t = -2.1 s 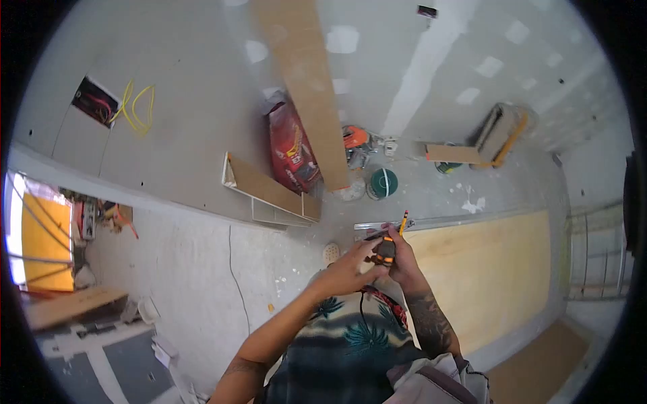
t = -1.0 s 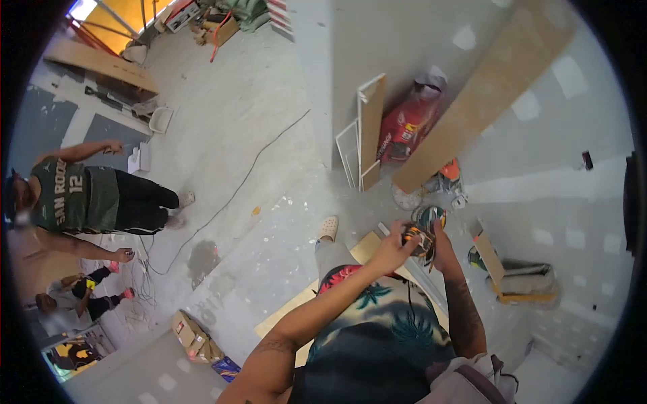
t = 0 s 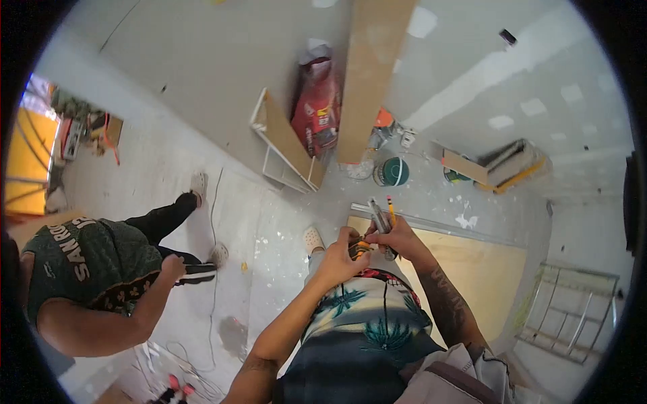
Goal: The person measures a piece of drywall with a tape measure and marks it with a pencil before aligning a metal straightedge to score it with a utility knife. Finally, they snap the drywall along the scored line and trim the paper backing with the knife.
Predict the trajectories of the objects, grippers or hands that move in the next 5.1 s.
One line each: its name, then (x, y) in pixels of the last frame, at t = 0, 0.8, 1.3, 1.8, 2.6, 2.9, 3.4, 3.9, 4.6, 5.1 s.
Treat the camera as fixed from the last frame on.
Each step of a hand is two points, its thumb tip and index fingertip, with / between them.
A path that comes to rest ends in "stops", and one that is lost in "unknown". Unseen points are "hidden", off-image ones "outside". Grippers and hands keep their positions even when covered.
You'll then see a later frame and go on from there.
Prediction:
orange and black tape measure: (359, 249) (222, 322) (225, 253) (248, 193) (243, 176) (246, 177) (248, 175) (239, 174) (267, 221) (253, 214)
yellow pencil: (392, 214) (458, 229) (426, 286) (414, 326) (409, 317) (407, 317) (407, 316) (405, 316) (412, 312) (412, 310)
silver and black utility knife: (379, 222) (455, 226) (421, 296) (405, 333) (401, 325) (398, 325) (399, 323) (397, 324) (404, 320) (403, 320)
left hand: (369, 253)/(354, 232) (184, 304)/(178, 298) (244, 234)/(227, 235) (261, 181)/(253, 177) (254, 165)/(247, 162) (259, 164)/(252, 161) (258, 166)/(251, 164) (249, 168)/(241, 167) (299, 213)/(277, 226) (286, 207)/(266, 217)
right hand: (369, 237)/(372, 230) (454, 218)/(450, 215) (414, 291)/(418, 296) (404, 324)/(402, 331) (399, 316)/(398, 322) (396, 317)/(396, 323) (397, 316)/(397, 323) (394, 316)/(395, 322) (401, 312)/(401, 317) (399, 312)/(401, 317)

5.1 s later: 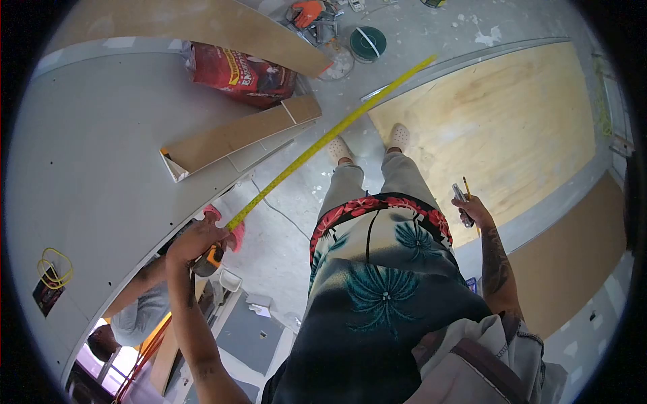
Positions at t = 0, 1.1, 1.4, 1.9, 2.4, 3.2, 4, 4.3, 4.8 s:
orange and black tape measure: (209, 260) (275, 221) (300, 173) (434, 192) (451, 213) (471, 241) (444, 232) (438, 241) (464, 244)
yellow pencil: (467, 189) (446, 150) (298, 152) (445, 175) (465, 200) (490, 232) (458, 222) (453, 233) (482, 245)
silver and black utility knife: (462, 205) (439, 160) (301, 156) (444, 177) (463, 202) (485, 235) (455, 222) (449, 231) (476, 240)
small grey drywall strip: (257, 157) (257, 157) (257, 157) (257, 157) (263, 156) (263, 176) (268, 195) (272, 183) (321, 144)
left hand: (227, 228)/(223, 247) (274, 200)/(252, 185) (286, 159)/(276, 153) (245, 159)/(250, 165) (246, 165)/(250, 166) (252, 192)/(256, 191) (254, 224)/(256, 222) (257, 211)/(259, 209) (300, 165)/(298, 162)
right hand: (453, 198)/(459, 202) (428, 161)/(435, 161) (298, 183)/(309, 163) (432, 191)/(436, 182) (438, 282)/(441, 286) (471, 241)/(477, 240) (441, 232)/(448, 229) (435, 242)/(440, 233) (464, 245)/(472, 240)

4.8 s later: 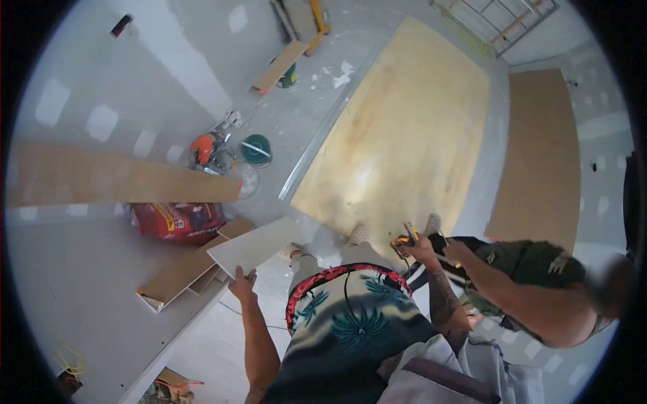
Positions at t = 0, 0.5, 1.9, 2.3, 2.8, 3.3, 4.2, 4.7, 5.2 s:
orange and black tape measure: (402, 245) (406, 234) (392, 194) (365, 196) (335, 172) (352, 165) (401, 158) stops
yellow pencil: (413, 233) hidden (395, 191) (369, 190) (374, 182) (370, 191) stops
silver and black utility knife: (409, 234) hidden (393, 189) (368, 191) (372, 179) (372, 186) stops
small grey drywall strip: (255, 245) (315, 202) (348, 175) (352, 165) stops
left hand: (239, 265)/(239, 265) (300, 249)/(298, 251) (332, 210)/(333, 213) (358, 195)/(358, 200) (336, 176)/(331, 166) (356, 168)/(347, 163) (343, 148)/(338, 145) (357, 178)/(352, 160) (356, 181)/(357, 169)
right hand: (402, 246)/(408, 237) (407, 242)/(408, 230) (391, 194)/(396, 192) (366, 196)/(369, 196) (375, 183)/(378, 180) (365, 180)/(367, 163) (396, 153)/(395, 153) stops

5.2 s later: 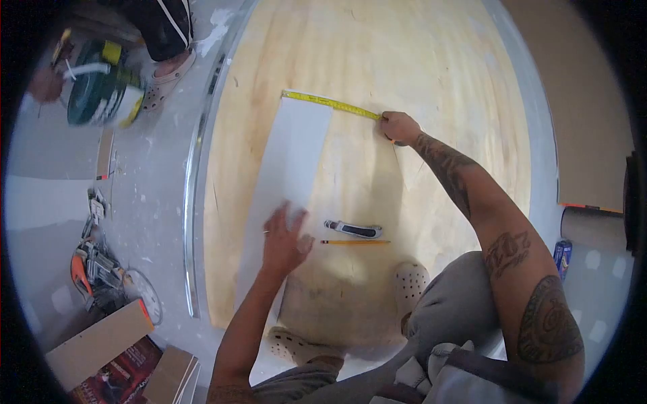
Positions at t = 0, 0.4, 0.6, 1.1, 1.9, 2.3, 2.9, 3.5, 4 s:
orange and black tape measure: (392, 132) (394, 135) (394, 137) (393, 134) (379, 104) (392, 128) (395, 131) stops
yellow pencil: (355, 242) (359, 239) (353, 243) (306, 254) (215, 271) (243, 250) (259, 130) (293, 87) (292, 98)
left hand: (308, 239)/(298, 209) (329, 249)/(332, 239) (326, 253)/(329, 246) (179, 337)/(169, 290) (213, 270)/(225, 272) (248, 239)/(253, 237) (272, 113)/(272, 112) (322, 92)/(322, 93) (322, 96)/(319, 95)
right hand: (382, 119)/(382, 120) (383, 119)/(382, 121) (382, 120)/(383, 120) (380, 120)/(380, 119) (356, 90)/(366, 95) (376, 109)/(379, 116) (384, 115)/(384, 122) stops

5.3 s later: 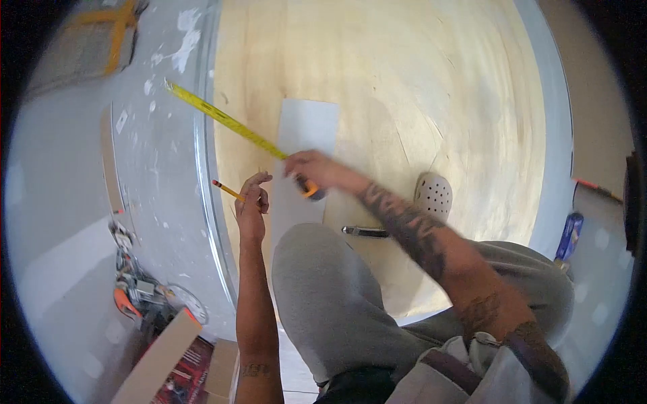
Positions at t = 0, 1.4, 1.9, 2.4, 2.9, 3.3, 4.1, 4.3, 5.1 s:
orange and black tape measure: (310, 186) (279, 353) (278, 322) (281, 316) (288, 333) (299, 335) (303, 326) (303, 326) (298, 334)
yellow pencil: (233, 193) (260, 343) (265, 295) (268, 290) (271, 313) (280, 317) (280, 312) (279, 314) (281, 332)
small grey drywall strip: (301, 192) (274, 204) (280, 195) (282, 194) (284, 204) stops
left hand: (254, 180)/(267, 177) (260, 336)/(273, 340) (268, 295)/(278, 306) (270, 290)/(278, 301) (272, 314)/(281, 321) (282, 317)/(292, 324) (284, 313)/(289, 323) (285, 313)/(288, 323) (273, 316)/(275, 315)
right hand: (288, 167)/(286, 172) (294, 248)/(262, 269) (296, 260)/(261, 232) (295, 259)/(260, 226) (295, 261)/(260, 234) (275, 273)/(257, 280) (289, 280)/(268, 293) (289, 281)/(270, 291) unknown

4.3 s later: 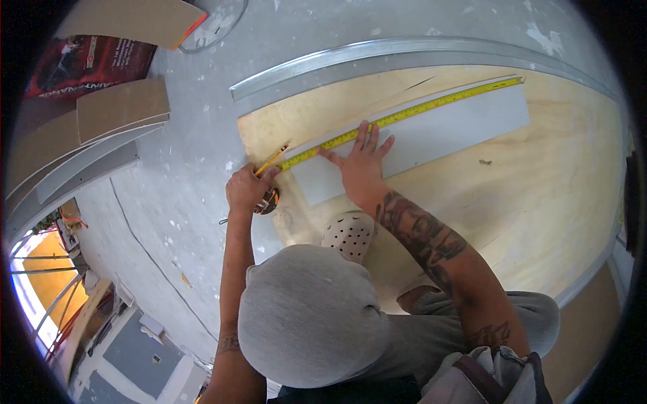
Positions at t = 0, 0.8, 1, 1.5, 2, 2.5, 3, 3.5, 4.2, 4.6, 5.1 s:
orange and black tape measure: (266, 201) (252, 200) (248, 199) (249, 198) (248, 197) (247, 191) (275, 195) (275, 234) (270, 233) (273, 229) (280, 225)
yellow pencil: (270, 160) (246, 175) (248, 174) (251, 174) (251, 173) (244, 196) (278, 178) (291, 207) (288, 203) (291, 195) (290, 184)
left hand: (278, 169)/(256, 176) (273, 155)/(276, 158) (275, 153)/(275, 159) (280, 155)/(277, 160) (278, 154)/(277, 160) (233, 165)/(235, 153) (265, 184)/(269, 175) (277, 210)/(278, 208) (285, 208)/(277, 209) (287, 203)/(276, 205) (286, 198)/(272, 199)

